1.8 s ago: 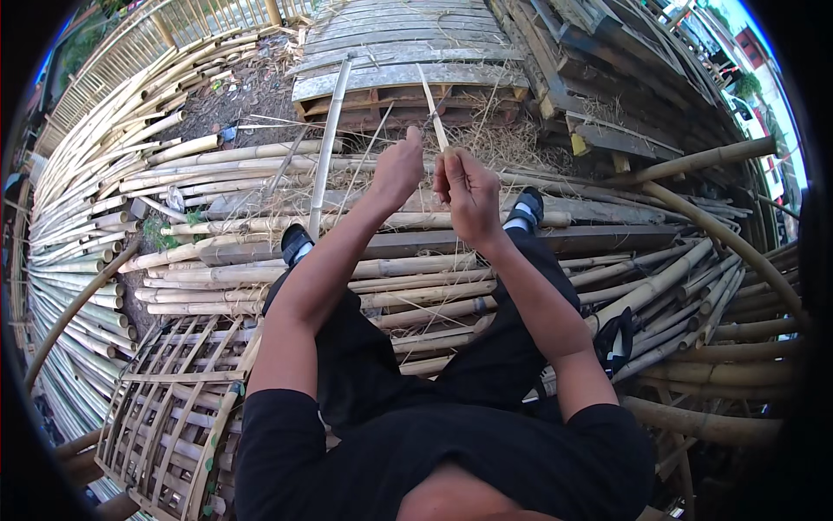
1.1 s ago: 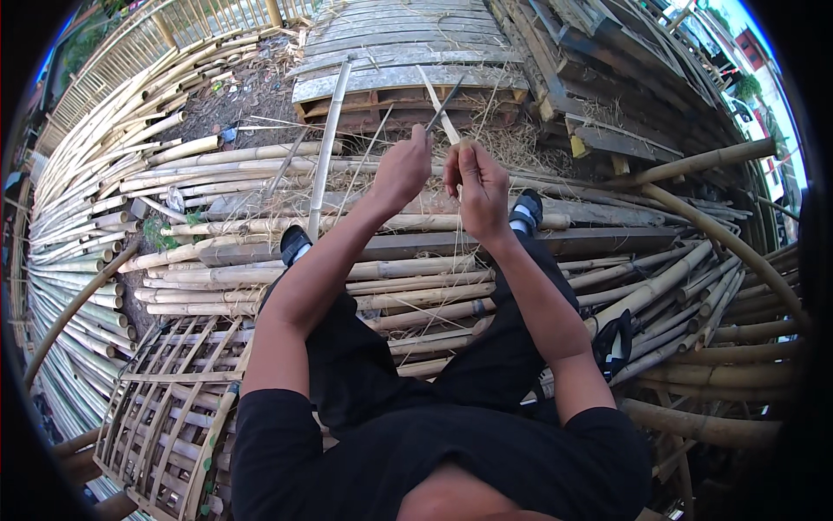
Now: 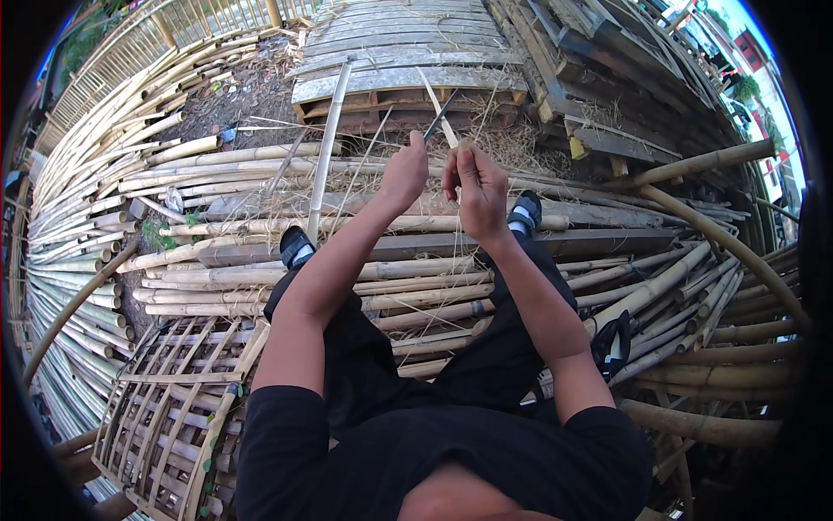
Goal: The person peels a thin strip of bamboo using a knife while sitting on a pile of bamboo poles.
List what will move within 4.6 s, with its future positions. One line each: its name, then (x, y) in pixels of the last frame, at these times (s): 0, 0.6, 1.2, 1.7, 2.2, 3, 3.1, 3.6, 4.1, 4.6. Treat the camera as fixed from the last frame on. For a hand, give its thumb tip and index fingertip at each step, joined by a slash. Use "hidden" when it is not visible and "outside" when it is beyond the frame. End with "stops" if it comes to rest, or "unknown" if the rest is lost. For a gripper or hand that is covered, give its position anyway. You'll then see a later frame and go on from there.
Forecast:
thin tapered bamboo strip: (441, 115) (440, 112) (440, 111) (434, 110) (445, 108) (449, 99) (449, 96) (454, 97) (449, 95) (443, 99)
left hand: (422, 152)/(415, 150) (426, 149)/(419, 149) (430, 142)/(426, 140) (416, 146)/(411, 142) (411, 148)/(404, 143) (450, 134)/(440, 139) (455, 140)/(447, 147) (444, 143)/(439, 148) (438, 140)/(435, 149) (446, 136)/(441, 146)
right hand: (464, 151)/(449, 169) (469, 148)/(454, 169) (467, 148)/(453, 170) (463, 150)/(450, 172) (475, 142)/(460, 163) (471, 137)/(461, 143) (475, 139)/(464, 148) (502, 145)/(484, 158) (488, 143)/(468, 149) (476, 147)/(457, 156)

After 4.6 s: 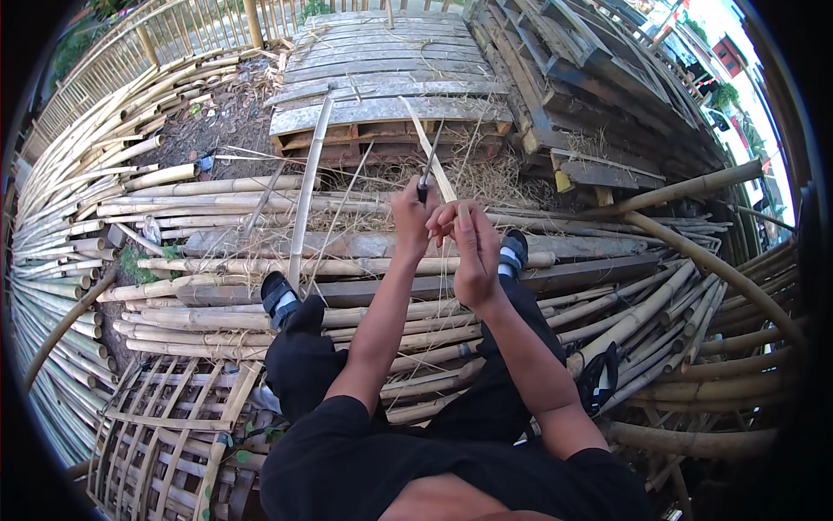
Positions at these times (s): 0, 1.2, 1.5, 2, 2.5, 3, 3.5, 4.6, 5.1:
knife with black handle: (429, 162) (426, 153) (424, 154) (430, 158) (437, 148) (410, 144) (415, 173) (426, 182) (430, 186)
thin tapered bamboo strip: (432, 158) (436, 161) (435, 162) (451, 158) (463, 149) (433, 149) (442, 151) (432, 163) (436, 171)
left hand: (430, 184)/(425, 194) (419, 180)/(414, 189) (420, 184)/(417, 195) (422, 181)/(420, 192) (426, 173)/(419, 177) (417, 178)/(406, 190) (419, 190)/(399, 208) (424, 206)/(416, 220) (419, 211)/(406, 221)
right hand: (468, 214)/(447, 222) (474, 213)/(456, 229) (469, 215)/(453, 233) (491, 206)/(472, 224) (502, 181)/(483, 198) (440, 185)/(442, 170) (445, 191)/(450, 180) (453, 212)/(458, 206) (456, 213)/(461, 208)

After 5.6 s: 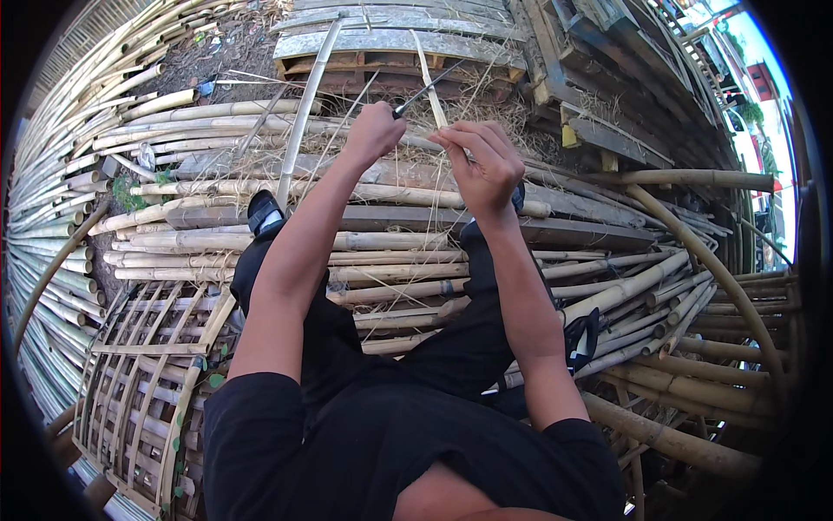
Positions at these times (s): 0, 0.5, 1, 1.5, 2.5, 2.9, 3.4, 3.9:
knife with black handle: (416, 95) (448, 97) (445, 99) (435, 99) (415, 90) (409, 64) (408, 85) (398, 50)
thin tapered bamboo strip: (431, 89) (446, 87) (439, 82) (444, 87) (427, 88) (429, 85) (438, 76) (422, 73)
left hand: (402, 117)/(389, 126) (434, 122)/(419, 134) (431, 126)/(420, 136) (425, 128)/(412, 140) (402, 118)/(393, 121) (404, 93)/(397, 104) (412, 116)/(404, 130) (431, 75)/(429, 84)
right hand: (445, 138)/(450, 131) (458, 130)/(466, 123) (457, 130)/(464, 124) (461, 130)/(470, 124) (447, 134)/(453, 128) (437, 127)/(446, 122) (447, 122)/(457, 118) (418, 119)/(427, 114)

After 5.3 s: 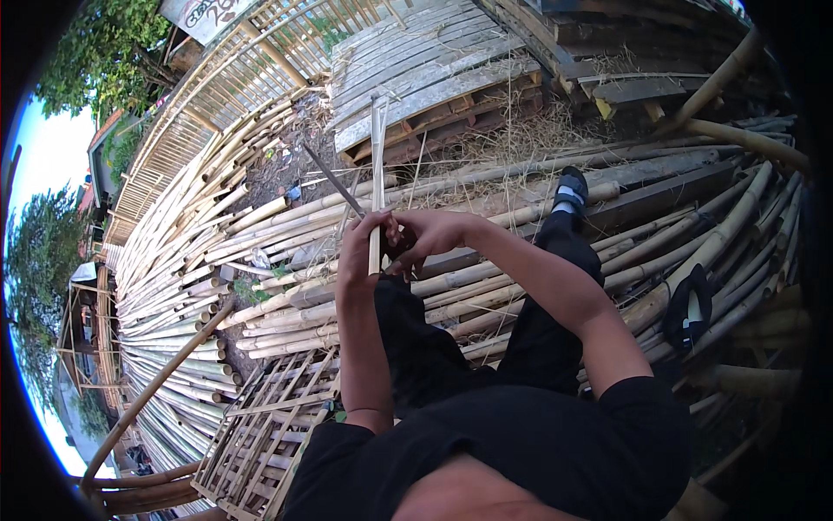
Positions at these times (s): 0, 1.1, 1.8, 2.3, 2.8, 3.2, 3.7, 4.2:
knife with black handle: (351, 202) (405, 244) (483, 153) (501, 131) (487, 133) (462, 131) stops
thin tapered bamboo strip: (376, 219) (359, 221) (375, 236) (369, 282) (402, 337) (364, 329) (372, 315) (364, 263)
left hand: (381, 211)/(387, 226) (356, 223)/(369, 215) (376, 256)/(385, 242) (370, 331)/(379, 301) (381, 416)/(401, 410) (308, 368)/(352, 375) (296, 349)/(351, 344) (254, 280)/(310, 298)
right hand: (398, 269)/(386, 244) (466, 266)/(454, 262) (522, 185)/(519, 183) (501, 150)/(505, 155) (495, 159)/(498, 160) (477, 172)/(474, 169) (457, 174)/(451, 170) (465, 178)/(459, 171)

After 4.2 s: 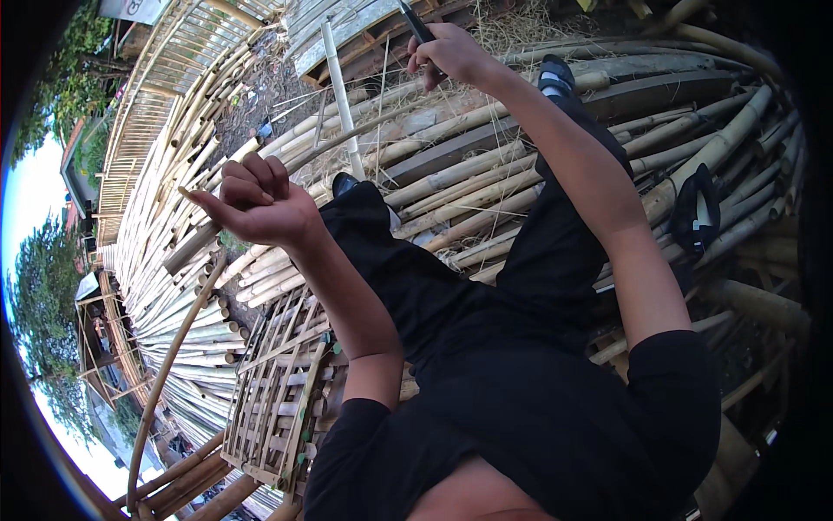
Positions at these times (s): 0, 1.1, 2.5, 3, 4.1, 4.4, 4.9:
knife with black handle: (409, 16) (356, 157) (378, 160) (389, 174) (366, 166) (381, 164) (373, 172)
thin tapered bamboo strip: (306, 156) (265, 210) (300, 239) (296, 236) (296, 218) stops
left hand: (186, 204)/(252, 210) (210, 278)/(273, 208) (215, 307)/(278, 306) (215, 337)/(259, 300) (221, 339)/(261, 291) (233, 342)/(261, 286) (225, 338)/(249, 289)
right hand: (422, 57)/(415, 53) (387, 182)/(398, 181) (388, 173)/(401, 194) (399, 196)/(422, 201) (385, 180)/(402, 195) (392, 177)/(408, 188) (389, 182)/(405, 195)

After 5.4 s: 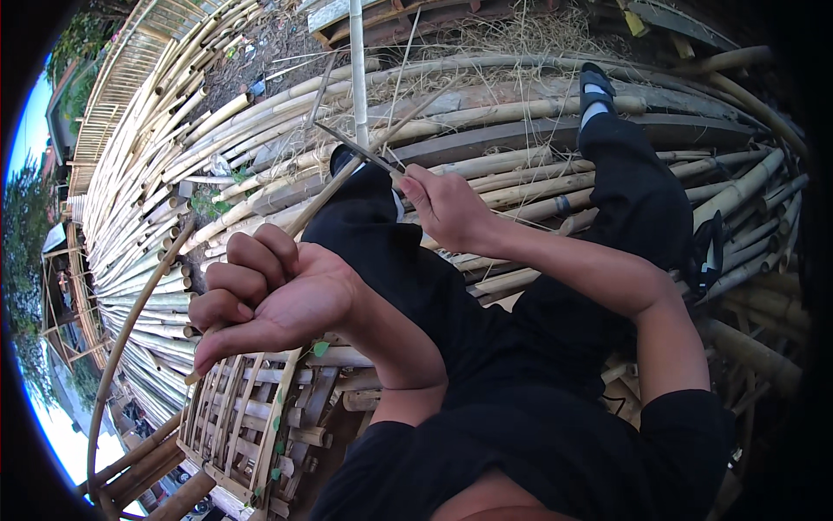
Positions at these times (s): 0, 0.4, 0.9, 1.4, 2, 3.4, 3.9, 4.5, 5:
knife with black handle: (374, 158) (412, 144) (389, 149) (372, 158) (379, 156) (402, 132) (446, 127) (396, 129) (449, 125)
thin tapered bamboo strip: (319, 202) (328, 199) (323, 199) (315, 203) (319, 203) (328, 198) (336, 197) (321, 203) (329, 194)
left hand: (194, 373)/(247, 308) (193, 372)/(254, 305) (181, 362)/(240, 308) (181, 361)/(236, 303) (184, 363)/(239, 304) (179, 358)/(235, 300) (180, 350)/(239, 295) (178, 354)/(230, 300) (179, 348)/(232, 295)
right hand: (406, 181)/(416, 190) (429, 164)/(439, 181) (416, 171)/(425, 186) (405, 180)/(416, 191) (411, 175)/(419, 188) (426, 151)/(432, 163) (455, 138)/(459, 149) (423, 144)/(424, 157) (457, 138)/(458, 156)

